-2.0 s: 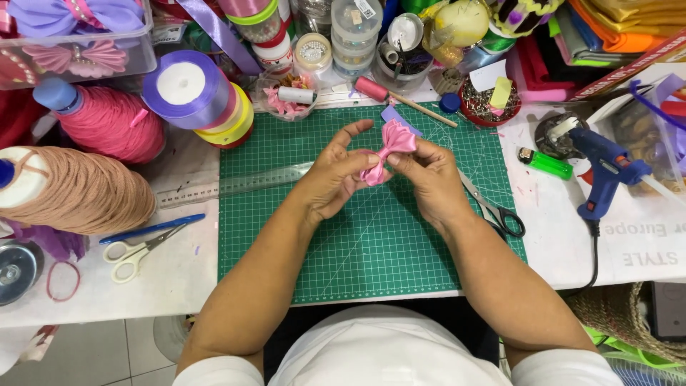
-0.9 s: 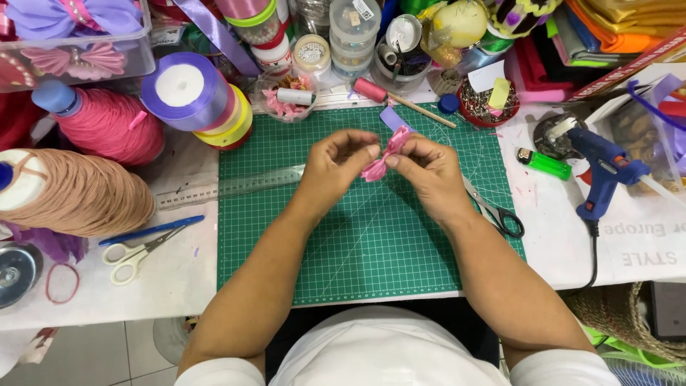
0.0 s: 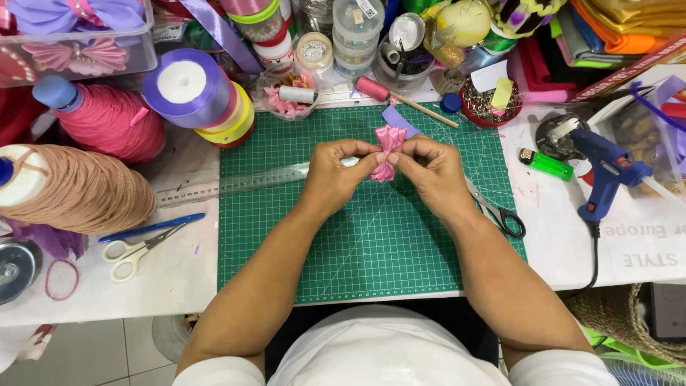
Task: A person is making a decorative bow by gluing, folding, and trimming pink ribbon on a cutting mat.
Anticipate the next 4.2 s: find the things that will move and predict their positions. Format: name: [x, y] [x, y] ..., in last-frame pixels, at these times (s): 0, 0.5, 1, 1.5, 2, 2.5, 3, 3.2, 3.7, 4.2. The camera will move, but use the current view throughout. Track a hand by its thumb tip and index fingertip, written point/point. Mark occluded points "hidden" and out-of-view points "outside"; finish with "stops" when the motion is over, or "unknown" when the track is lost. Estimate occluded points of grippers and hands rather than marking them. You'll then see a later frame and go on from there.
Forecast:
pink ribbon bow: [387, 154] [385, 155] [394, 168] [393, 167] [388, 157] [392, 163] [375, 143] [376, 144] [380, 148] [386, 152]
left hand: [386, 156]/[385, 149] [387, 158]/[384, 151] [395, 175]/[394, 174] [398, 172]/[394, 173] [389, 158]/[388, 161] [392, 165]/[393, 168] [375, 142]/[377, 145] [379, 144]/[380, 148] [386, 147]/[385, 149] [389, 154]/[386, 154]
right hand: [385, 155]/[389, 163] [392, 156]/[394, 158] [393, 161]/[402, 120] [395, 155]/[403, 119] [404, 147]/[415, 120] [397, 150]/[403, 119] [391, 156]/[391, 145] [390, 158]/[387, 156] [380, 162]/[386, 143] [388, 153]/[387, 152]

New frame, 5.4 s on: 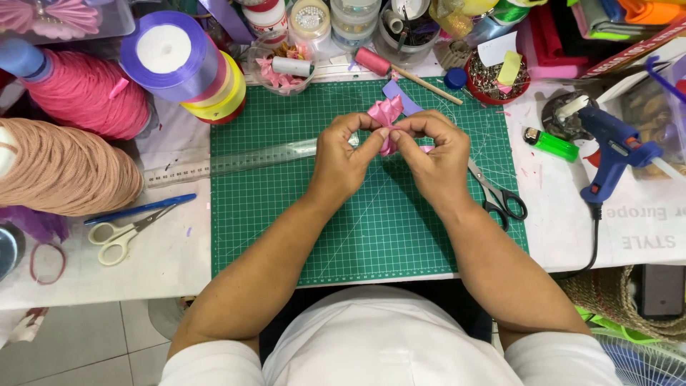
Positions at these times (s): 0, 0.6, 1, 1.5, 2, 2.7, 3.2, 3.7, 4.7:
pink ribbon bow: [386, 127] [385, 125] [386, 126] [387, 125] [386, 129] [368, 127] [383, 127] [388, 133] [390, 134]
black-handled scissors: [489, 189] [489, 189] [489, 189] [489, 189] [489, 189] [488, 195] [477, 203] [442, 225] [416, 195]
left hand: [385, 133]/[383, 133] [391, 132]/[384, 134] [391, 132]/[386, 132] [389, 133]/[386, 133] [386, 131]/[390, 132] [365, 128]/[376, 136] [378, 130]/[386, 132] [386, 135]/[392, 136] [391, 137]/[394, 140]
right hand: [392, 130]/[393, 127] [396, 129]/[391, 127] [396, 127]/[392, 128] [395, 128]/[392, 127] [399, 124]/[394, 125] [508, 224]/[517, 207] [495, 233]/[505, 218] [441, 262]/[438, 246] [417, 230]/[428, 226]

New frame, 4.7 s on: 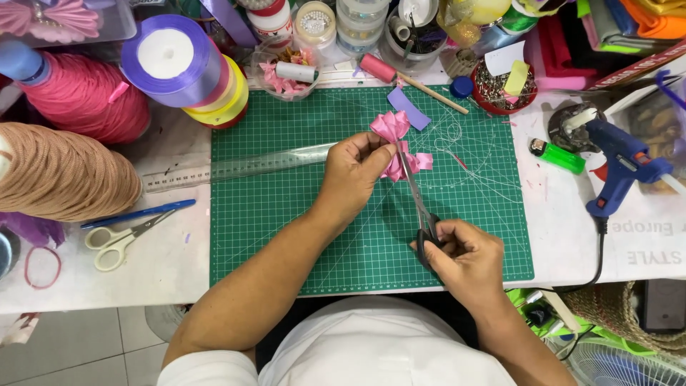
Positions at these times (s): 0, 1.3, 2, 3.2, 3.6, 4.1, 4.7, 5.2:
pink ribbon bow: [394, 144] [405, 150] [402, 145] [407, 158] [409, 166] [406, 159] [403, 150] [401, 152]
black-handled scissors: [419, 205] [470, 162] [493, 183] stops
left hand: [396, 147]/[398, 150] [401, 155]/[405, 156] [404, 152]/[404, 146] [411, 163]/[409, 159] [411, 170]/[410, 163] [407, 163]/[407, 159] [407, 154]/[405, 147] [406, 155]/[402, 146]
right hand: [420, 240]/[431, 237] [478, 166]/[475, 158] [399, 151]/[401, 147] [401, 162]/[410, 155] [401, 167]/[407, 155] [401, 161]/[406, 155] [397, 153]/[403, 148] [397, 154]/[403, 151]

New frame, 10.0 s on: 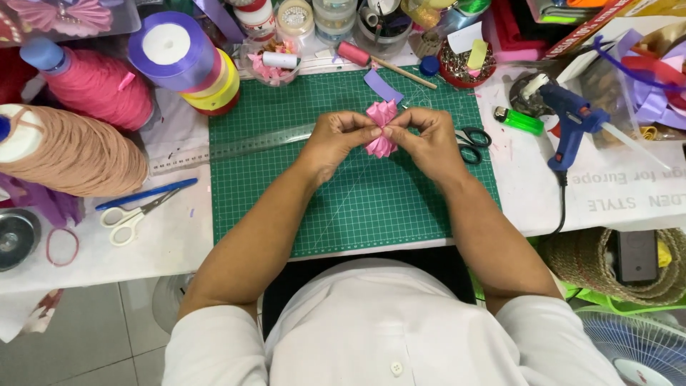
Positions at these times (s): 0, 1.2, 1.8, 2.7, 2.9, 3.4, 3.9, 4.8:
pink ribbon bow: [382, 130] [380, 172] [386, 200] [375, 205] stops
blue hot glue gun: [571, 112] [571, 112] [574, 114] [474, 226] [467, 221] [461, 220] [461, 223] [461, 226]
left hand: [387, 132]/[382, 125] [383, 175]/[384, 171] [383, 202]/[391, 204] [373, 207]/[386, 203] [374, 210]/[382, 204] [376, 214]/[381, 204] stops
right hand: [381, 130]/[383, 130] [455, 160]/[469, 144] [553, 127]/[566, 124] [474, 247]/[459, 238] [465, 240]/[454, 238] [460, 240]/[452, 238] [461, 245]/[459, 242] [459, 249]/[467, 255]

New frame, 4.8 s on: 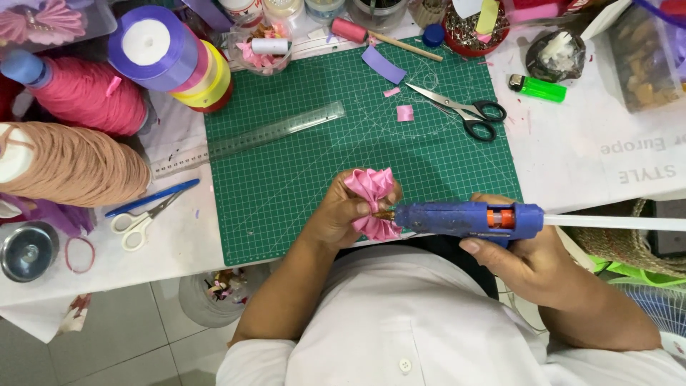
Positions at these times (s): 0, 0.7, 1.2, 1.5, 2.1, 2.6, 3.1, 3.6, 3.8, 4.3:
pink ribbon bow: [373, 205] [374, 206] [374, 206] [373, 206] [376, 203] [377, 199] [376, 199] [369, 170] [373, 163] [376, 163]
blue hot glue gun: [465, 219] [469, 217] [471, 216] [469, 219] [478, 218] [475, 219] [495, 210] [637, 83] [616, 68] [599, 75]
left hand: [374, 209]/[377, 203] [374, 209]/[378, 201] [373, 209]/[381, 200] [373, 209]/[377, 202] [375, 208]/[379, 197] [375, 203]/[379, 194] [376, 202]/[375, 193] [368, 174]/[366, 173] [371, 166]/[366, 166] [372, 166]/[364, 169]
right hand: [466, 242]/[475, 247] [468, 241]/[482, 250] [469, 239]/[487, 251] [469, 243]/[480, 246] [470, 238]/[482, 241] [469, 241]/[472, 234] [485, 233]/[484, 229] [613, 97]/[628, 103] [601, 75]/[618, 72] [577, 133]/[602, 139]

